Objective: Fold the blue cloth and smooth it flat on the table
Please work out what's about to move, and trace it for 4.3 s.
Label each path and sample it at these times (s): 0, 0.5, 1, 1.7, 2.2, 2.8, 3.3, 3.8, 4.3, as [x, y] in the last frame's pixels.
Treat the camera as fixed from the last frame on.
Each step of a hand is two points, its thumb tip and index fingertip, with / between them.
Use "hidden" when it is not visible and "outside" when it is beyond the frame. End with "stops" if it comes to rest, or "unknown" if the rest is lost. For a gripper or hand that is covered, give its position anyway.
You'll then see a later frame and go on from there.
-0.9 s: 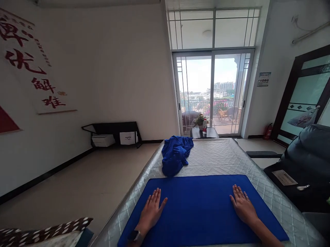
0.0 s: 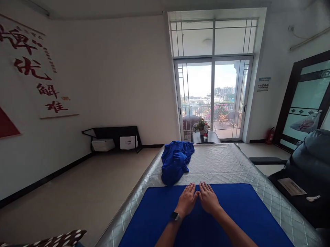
left hand: [197, 194]/[196, 186] [198, 195]/[198, 186] [177, 196]/[176, 188] [154, 197]/[154, 188] [159, 195]/[160, 185] [198, 197]/[200, 187] [192, 197]/[193, 188] [152, 198]/[152, 191] [152, 197]/[152, 190]
right hand: [200, 193]/[200, 185] [199, 194]/[198, 185] [223, 193]/[224, 185] [247, 195]/[247, 186] [242, 192]/[242, 184] [199, 198]/[199, 189] [209, 196]/[210, 186] unknown

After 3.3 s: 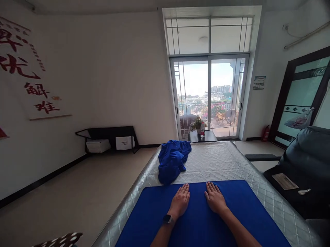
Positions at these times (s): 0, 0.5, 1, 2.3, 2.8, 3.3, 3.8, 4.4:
left hand: [189, 194]/[190, 186] [149, 196]/[149, 189] [149, 195]/[149, 188] [191, 193]/[191, 184] [157, 195]/[156, 187] [154, 195]/[154, 188] [179, 192]/[177, 185] [197, 197]/[196, 187]

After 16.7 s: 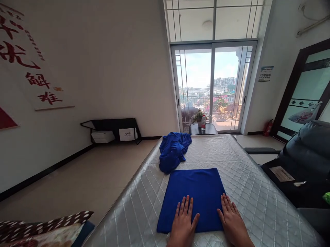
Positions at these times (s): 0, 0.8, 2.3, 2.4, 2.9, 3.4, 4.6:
left hand: [198, 216]/[193, 199] [172, 219]/[167, 206] [182, 203]/[176, 190] [182, 203]/[176, 190] [181, 203]/[177, 190] [215, 198]/[214, 183] [176, 193]/[171, 183]
right hand: [219, 211]/[220, 198] [214, 199]/[217, 188] [214, 202]/[217, 190] [214, 199]/[217, 189] [211, 190]/[214, 180] [214, 190]/[213, 180] [213, 186]/[216, 177]

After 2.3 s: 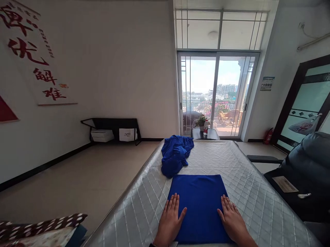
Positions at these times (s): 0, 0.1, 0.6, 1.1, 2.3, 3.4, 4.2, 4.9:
left hand: [186, 210]/[179, 196] [185, 210]/[179, 196] [185, 210]/[180, 196] [220, 207]/[219, 191] [179, 199]/[174, 188] [219, 192]/[216, 182] [184, 181]/[180, 175] [183, 181]/[178, 174]
right hand: [218, 211]/[222, 199] [218, 208]/[221, 197] [215, 198]/[218, 188] [218, 199]/[217, 188] [218, 194]/[220, 185] [216, 186]/[216, 178] [216, 185]/[216, 177] [214, 184]/[216, 177]

